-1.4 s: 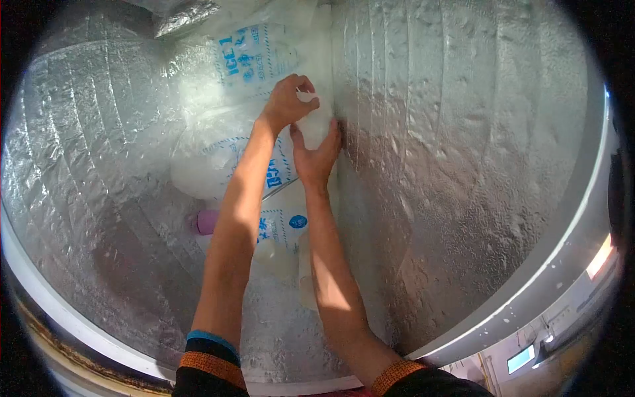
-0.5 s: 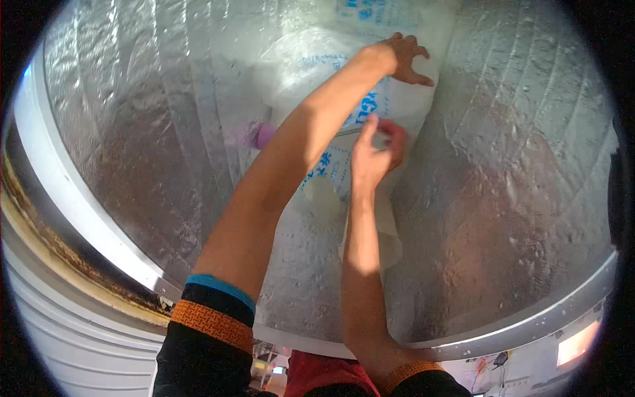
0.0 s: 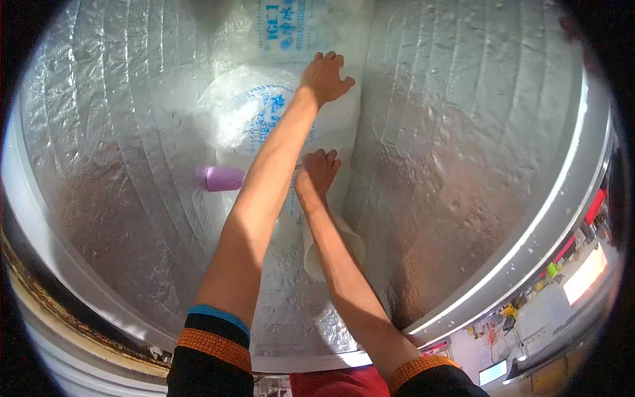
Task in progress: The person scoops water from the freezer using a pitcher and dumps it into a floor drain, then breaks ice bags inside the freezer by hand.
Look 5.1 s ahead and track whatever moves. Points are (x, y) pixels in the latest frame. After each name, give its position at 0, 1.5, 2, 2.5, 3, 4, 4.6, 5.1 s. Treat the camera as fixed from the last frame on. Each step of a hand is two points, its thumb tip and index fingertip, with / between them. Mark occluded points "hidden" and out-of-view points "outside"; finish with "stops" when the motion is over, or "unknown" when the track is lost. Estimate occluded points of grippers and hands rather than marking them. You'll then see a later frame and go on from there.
metal hammer: (300, 167) (380, 25) (363, 77) (390, 3) (373, 64) (369, 70) (373, 72) (362, 110)
ice bag with blue print: (273, 114) (264, 115) (263, 114) (260, 116) (264, 114) (264, 112) (263, 113) (277, 122)
left hand: (351, 80)/(342, 66) (325, 81)/(314, 65) (320, 81)/(316, 67) (315, 79)/(311, 72) (316, 76)/(311, 70) (303, 81)/(298, 76) (297, 80)/(297, 80) (284, 78)/(279, 76)
right hand: (306, 164)/(308, 161) (366, 68)/(369, 73) (363, 91)/(363, 99) (359, 56)/(362, 63) (357, 88)/(364, 88) (373, 80)/(366, 106) (365, 71)/(375, 80) (350, 147)/(347, 152)

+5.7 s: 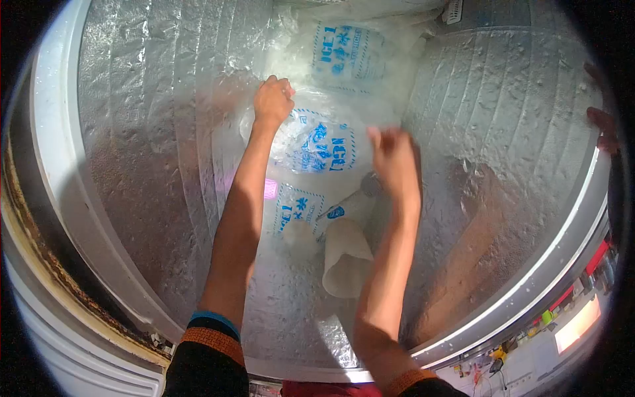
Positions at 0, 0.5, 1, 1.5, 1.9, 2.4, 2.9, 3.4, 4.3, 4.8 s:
metal hammer: (345, 200) (345, 200) (345, 200) (345, 200) (346, 210) (341, 116) (307, 86) (310, 23) (298, 77) (310, 82)
left hand: (291, 93)/(286, 91) (288, 94)/(288, 93) (291, 98)/(290, 95) (291, 97)/(284, 92) (288, 111)/(270, 96) (288, 117)/(270, 101) (287, 118)/(270, 104) (287, 119)/(270, 103) (270, 107)/(252, 99) (275, 117)/(262, 106)
right hand: (370, 130)/(374, 144) (320, 98)/(325, 92) (325, 103)/(326, 97) (342, 199)/(347, 209) (344, 201)/(343, 208) (342, 138)/(340, 146) (316, 97)/(317, 89) (308, 55)/(318, 50) (305, 88)/(315, 86) (320, 85)/(330, 90)

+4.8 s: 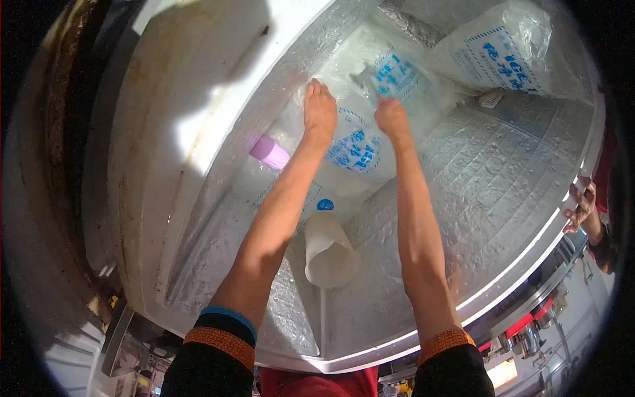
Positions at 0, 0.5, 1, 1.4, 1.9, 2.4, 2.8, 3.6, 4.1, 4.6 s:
metal hammer: (371, 90) (343, 131) (331, 123) (331, 128) (331, 128) (332, 125) (335, 125) (330, 124) (333, 124) (335, 131)
translucent plastic pitcher: (329, 251) (329, 251) (327, 254) (318, 223) (341, 221) (388, 84) (394, 91) (372, 74) (371, 65) (385, 65)
left hand: (329, 100)/(322, 85) (339, 98)/(328, 112) (330, 138)/(327, 133) (326, 137)/(322, 131) (326, 139)/(323, 135) stops
right hand: (380, 97)/(382, 105) (342, 151)/(331, 164) (337, 266)/(348, 258) (340, 235)/(348, 238) (377, 217)/(366, 234) (403, 64)/(413, 76) (401, 58)/(408, 65) (377, 36)/(388, 40) (376, 28)/(383, 38) (425, 59)/(426, 77)

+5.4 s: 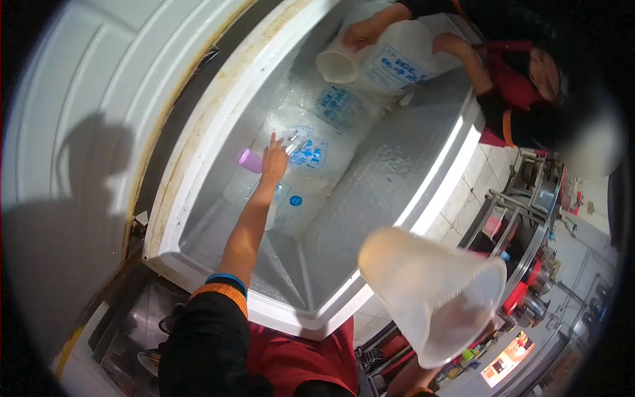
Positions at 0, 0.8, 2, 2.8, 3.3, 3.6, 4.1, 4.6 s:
metal hammer: (289, 146) (283, 140) (276, 141) (289, 143) stops
translucent plastic pitcher: (432, 293) (377, 277) (366, 258) hidden hidden (398, 300) (454, 283) (472, 281)
left hand: (288, 156)/(285, 148) (287, 160)/(284, 151) (278, 161)/(275, 153) (291, 159)/(289, 151) (284, 119)/(283, 111) (282, 116)/(281, 114) (280, 116)/(280, 115) (277, 121)/(277, 118)
right hand: (485, 310)/(474, 294) (389, 292)/(385, 293) (380, 248)/(375, 254) (383, 261)/(380, 262) (384, 309)/(379, 306) (419, 320)/(412, 317) (465, 311)/(482, 313) (489, 309)/(496, 300)

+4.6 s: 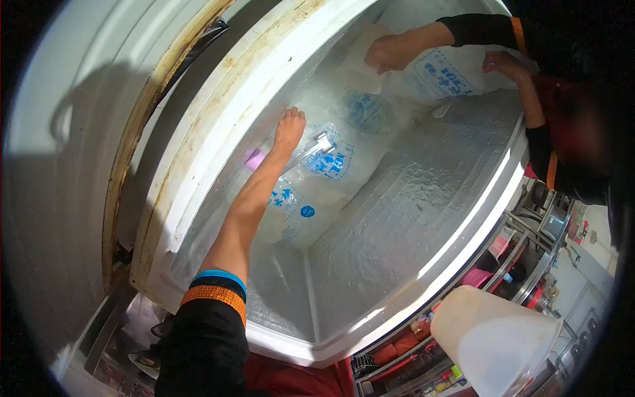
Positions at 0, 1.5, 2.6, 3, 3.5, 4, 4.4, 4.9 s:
translucent plastic pitcher: (493, 339) (326, 225) stops
left hand: (295, 121)/(296, 117) (303, 121)/(305, 118) (303, 122)/(305, 116) (304, 121)/(305, 117) (302, 120)/(307, 114) (300, 123)/(305, 117) (300, 130)/(304, 123) (313, 111)/(309, 105)
right hand: (501, 365)/(509, 356) (321, 249)/(325, 257) (336, 120)/(339, 117) (327, 110)/(322, 109) (320, 109)/(314, 102) (299, 104)/(305, 105) (302, 106)/(307, 110) (331, 109)/(331, 109)

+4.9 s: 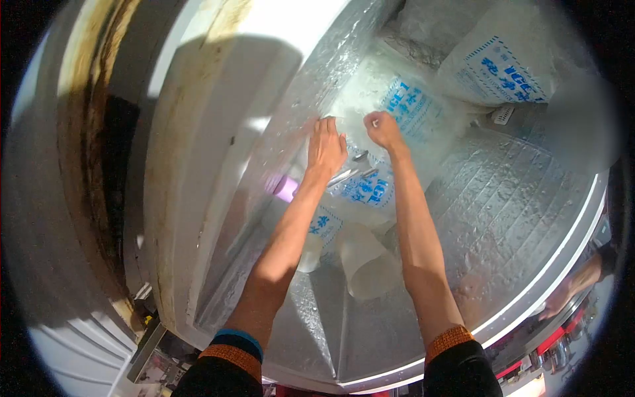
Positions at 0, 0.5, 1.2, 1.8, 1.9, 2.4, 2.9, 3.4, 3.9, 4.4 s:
ice bag with blue print: (364, 177) (361, 175) (359, 176) (352, 178) (353, 179) (346, 199) stops
left hand: (341, 131)/(336, 123) (352, 124)/(346, 112) (340, 116)/(340, 112) (326, 164)/(325, 144) (323, 171)/(324, 148) (324, 209)/(321, 187) (299, 344)/(299, 333) (280, 382)/(278, 381) (277, 382)/(274, 384) (273, 382)/(269, 384)
right hand: (367, 121)/(367, 121) (379, 134)/(385, 135) (370, 159)/(365, 150) (398, 177)/(397, 173) (396, 187)/(395, 182) (356, 203)/(362, 186) (331, 344)/(329, 334) (357, 391)/(362, 392) (356, 393)/(361, 395) (356, 391)/(358, 395)

